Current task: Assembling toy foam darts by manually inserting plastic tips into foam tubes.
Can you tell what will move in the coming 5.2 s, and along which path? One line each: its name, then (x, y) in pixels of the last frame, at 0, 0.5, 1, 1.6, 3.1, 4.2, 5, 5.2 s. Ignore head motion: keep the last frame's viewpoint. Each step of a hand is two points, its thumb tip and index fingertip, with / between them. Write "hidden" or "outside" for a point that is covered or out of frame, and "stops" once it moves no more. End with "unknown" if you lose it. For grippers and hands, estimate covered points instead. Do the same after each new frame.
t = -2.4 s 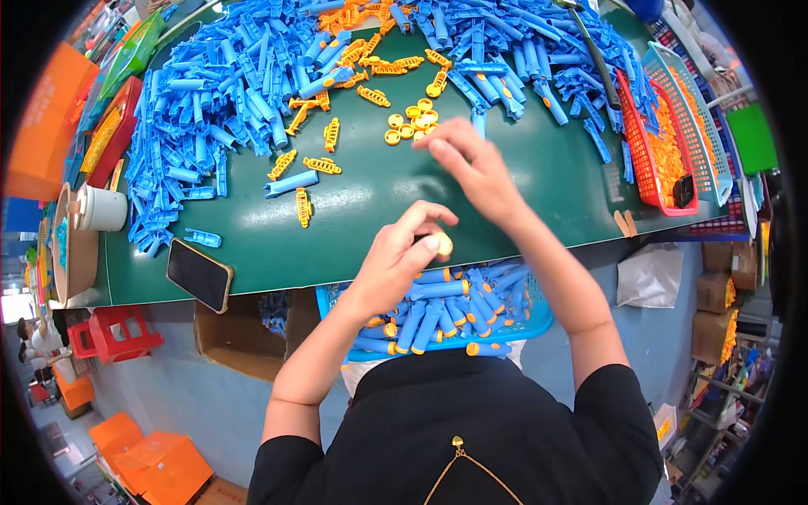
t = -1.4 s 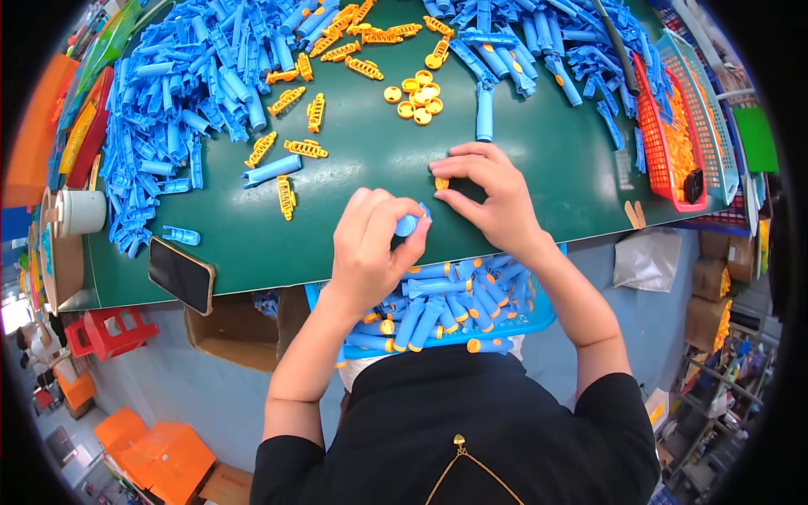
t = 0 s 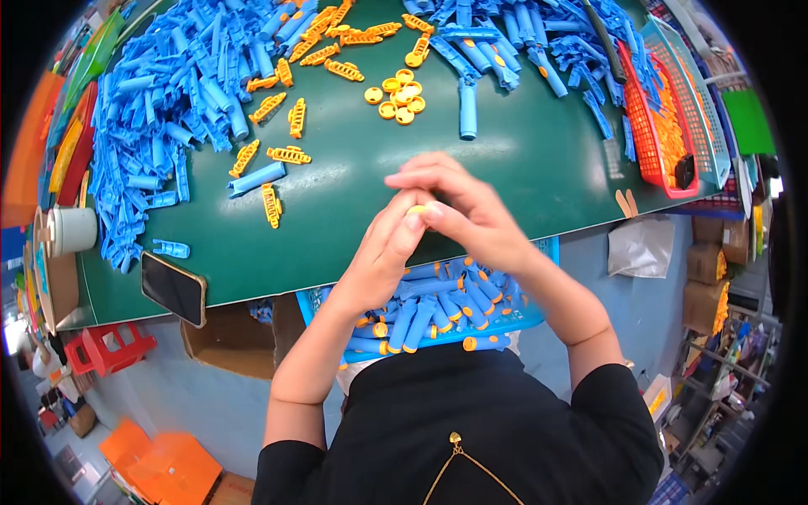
blue tube: hidden hidden (420, 223) (429, 245) hidden hidden hidden hidden
round orange cap: (417, 211) (425, 212) (433, 212) (459, 237) hidden hidden hidden hidden
blue tube: hidden hidden hidden hidden (385, 215) (404, 233) hidden hidden
round orange cap: (404, 115) (404, 115) (404, 123) (409, 132) (383, 208) (409, 227) hidden hidden
blue tube: hidden hidden hidden hidden hidden hidden (316, 83) (394, 218)
round orange cap: hidden hidden hidden hidden (415, 108) (415, 108) (429, 167) (427, 172)
left hand: (414, 214)/(440, 196) (412, 210)/(436, 208) (446, 235)/(432, 215) (419, 213)/(404, 179) (391, 217)/(390, 193) (405, 228)/(423, 229) (317, 83)/(294, 84) (400, 216)/(381, 206)
right hand: (421, 214)/(390, 191) (422, 203)/(387, 207) (409, 132)/(407, 113) (408, 142)/(418, 124) (398, 218)/(391, 193) (397, 164)/(393, 146) (432, 178)/(425, 156) (431, 185)/(429, 155)

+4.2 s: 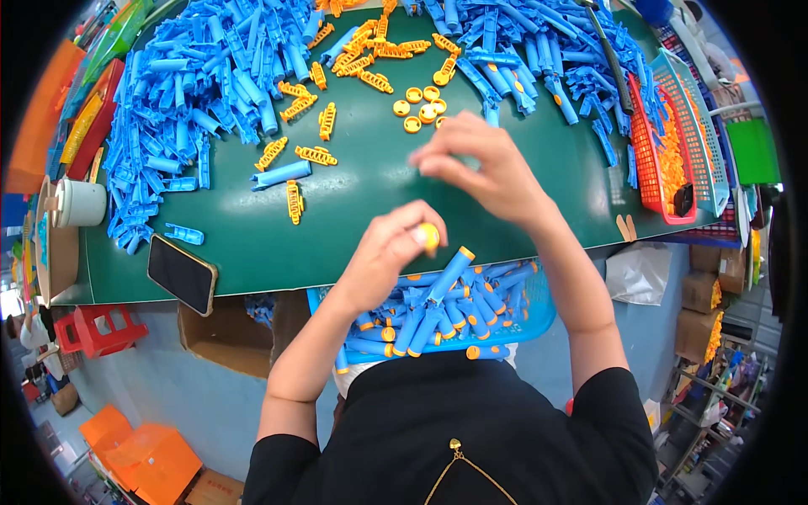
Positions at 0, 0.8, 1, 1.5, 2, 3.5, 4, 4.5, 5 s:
blue tube: hidden (354, 90) (415, 226) (418, 242) (426, 243) hidden hidden hidden hidden
round orange cap: (443, 122) (449, 181) (447, 186) (431, 240) (435, 242) hidden hidden hidden hidden
blue tube: hidden hidden hidden hidden hidden hidden hidden (486, 108) (437, 218)
round orange cap: hidden hidden hidden hidden hidden (481, 198) (477, 193) (477, 197) (458, 220)
left hand: (426, 235)/(439, 238) (356, 90)/(333, 88) (420, 224)/(404, 213) (424, 251)/(418, 225) (430, 239)/(445, 235) (489, 74)/(500, 74) (492, 96)/(501, 95) (487, 128)/(491, 103) (436, 232)/(439, 204)
right hand: (421, 175)/(419, 158) (450, 192)/(445, 170) (448, 199)/(448, 170) (435, 258)/(434, 227) (437, 254)/(441, 227) (477, 210)/(483, 190) (477, 205)/(483, 189) (478, 208)/(484, 190) (452, 238)/(456, 208)

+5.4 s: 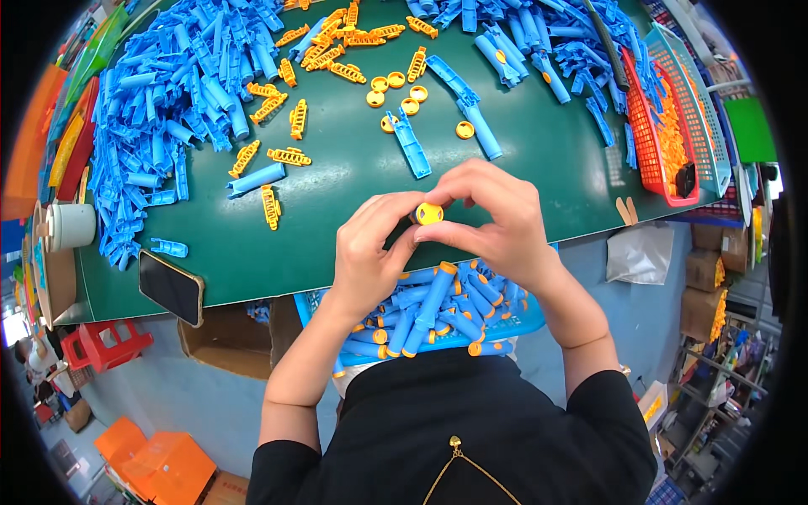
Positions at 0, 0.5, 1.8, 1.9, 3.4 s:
round orange cap: (465, 130) (465, 130) hidden hidden (436, 213)
left hand: (419, 227)/(423, 198) (418, 229)/(429, 199) outside outside (415, 205)/(446, 204)
right hand: (424, 234)/(433, 200) (432, 233)/(436, 203) (450, 150)/(458, 145) (451, 154)/(459, 148) (428, 231)/(449, 207)

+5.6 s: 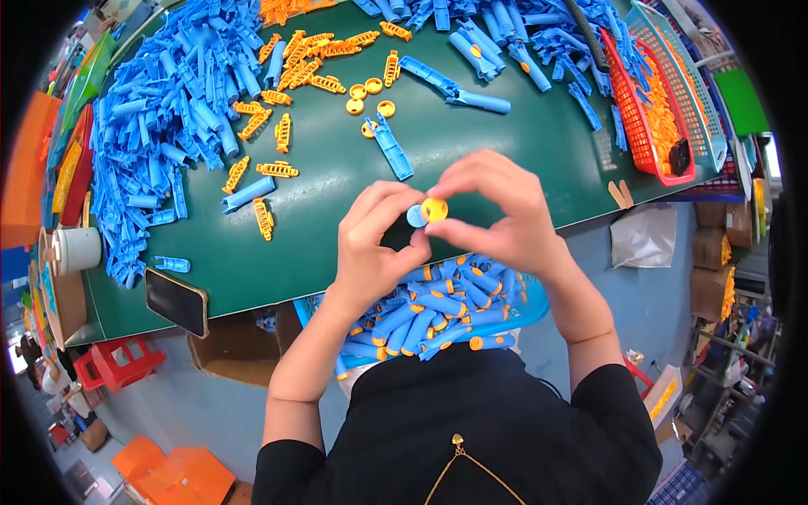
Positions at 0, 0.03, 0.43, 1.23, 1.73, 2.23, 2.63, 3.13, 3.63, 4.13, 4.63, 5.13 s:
blue tube: (417, 216) (416, 216) (417, 215) (430, 241) hidden hidden hidden hidden hidden hidden hidden hidden
round orange cap: (434, 210) (430, 214) (426, 210) (438, 235) hidden hidden hidden hidden hidden hidden hidden hidden
blue tube: hidden hidden hidden hidden (455, 41) (413, 140) (420, 211) (417, 212) (430, 250) (441, 288) stops
round orange cap: (385, 109) (385, 109) (385, 109) (385, 109) (441, 130) (488, 153) (437, 215) (426, 206) (434, 210) (416, 281) hidden hidden
blue tube: hidden hidden hidden hidden hidden hidden hidden hidden hidden (500, 53) (375, 175) (383, 196)
left hand: (420, 233)/(420, 202) (420, 233)/(421, 202) (429, 231)/(424, 204) (427, 231)/(437, 242) (440, 50)/(445, 43) (423, 153)/(417, 128) (426, 225)/(420, 200) (424, 228)/(426, 196) (425, 204)/(441, 208) (433, 288)/(419, 279) (386, 182)/(384, 158) (398, 207)/(392, 186)
right hand: (436, 226)/(443, 197) (434, 229)/(442, 201) (428, 228)/(443, 205) (431, 177)/(424, 158) (432, 141)/(428, 126) (488, 173)/(489, 143) (438, 230)/(435, 198) (436, 226)/(428, 192) (430, 229)/(433, 199) (501, 70)/(512, 63) (399, 150)/(389, 130) (420, 134)/(406, 115)

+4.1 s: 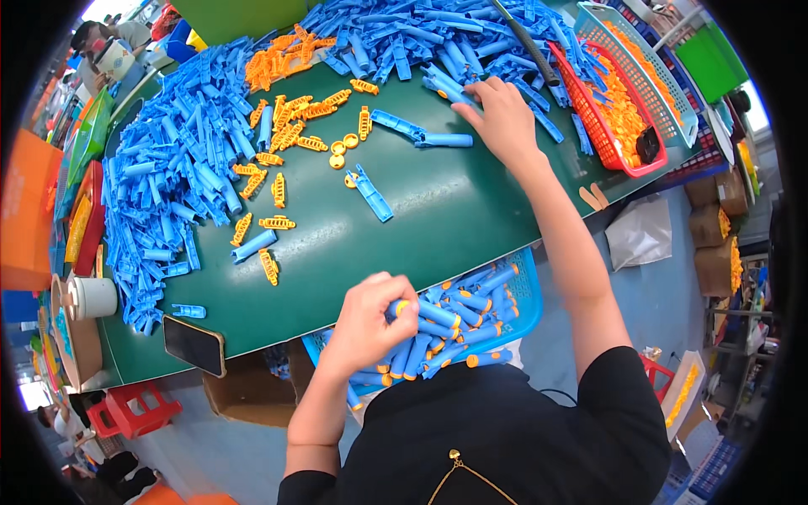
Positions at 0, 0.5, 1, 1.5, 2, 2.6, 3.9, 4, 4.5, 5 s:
blue tube: (454, 91) (356, 221) (366, 238) (370, 256) (372, 261) (367, 261) (431, 324) (441, 321) (405, 314) (405, 314)
round orange cap: hidden hidden (383, 170) (376, 252) (377, 255) (373, 258) hidden hidden hidden hidden
blue tube: hidden (480, 100) (480, 100) (480, 100) (480, 100) (480, 100) (486, 99) (487, 99) (420, 191) (367, 235)
left hand: (419, 313)/(407, 307) (367, 226)/(362, 205) (379, 246)/(372, 228) (385, 261)/(369, 247) (392, 259)/(369, 253) (349, 261)/(386, 249) (425, 319)/(421, 306) (429, 304)/(428, 291) (408, 218)/(411, 183) (370, 238)/(377, 227)
right hand: (458, 106)/(469, 97) (373, 197)/(363, 181) (389, 180)/(375, 165) (383, 269)/(375, 245) (372, 270)/(383, 242) (370, 270)/(386, 249) (464, 115)/(463, 105) (477, 99)/(480, 91) (431, 183)/(427, 171) (355, 155)/(350, 147)

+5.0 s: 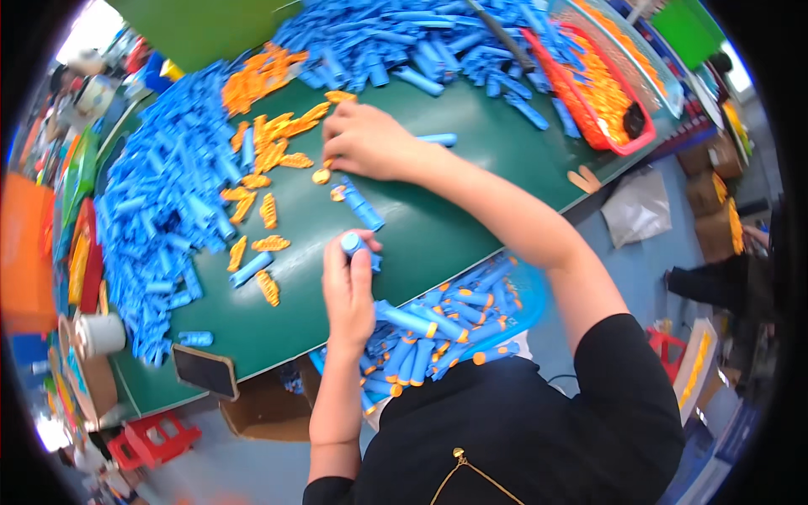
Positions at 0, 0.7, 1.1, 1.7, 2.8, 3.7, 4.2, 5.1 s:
blue tube: (357, 247) (404, 261) (399, 264) hidden hidden hidden hidden hidden
round orange cap: (328, 163) (431, 214) (407, 262) (410, 262) hidden hidden hidden hidden
blue tube: hidden hidden hidden hidden (413, 105) (307, 279) (348, 265) (342, 274)
round orange cap: (337, 193) (337, 193) (337, 193) (337, 193) (337, 193) (335, 194) (331, 192) (347, 268)
left hand: (361, 249)/(367, 238) (418, 269)/(405, 251) (415, 274)/(406, 252) (402, 261)/(425, 265) (404, 297)/(409, 289) (325, 276)/(298, 267) (356, 266)/(343, 247) (331, 278)/(364, 252)
right hand: (337, 168)/(331, 160) (439, 230)/(434, 209) (412, 274)/(418, 251) (412, 276)/(423, 260) (420, 122)/(415, 95) (350, 191)/(346, 182) (340, 197)/(338, 185) (360, 269)/(351, 257)

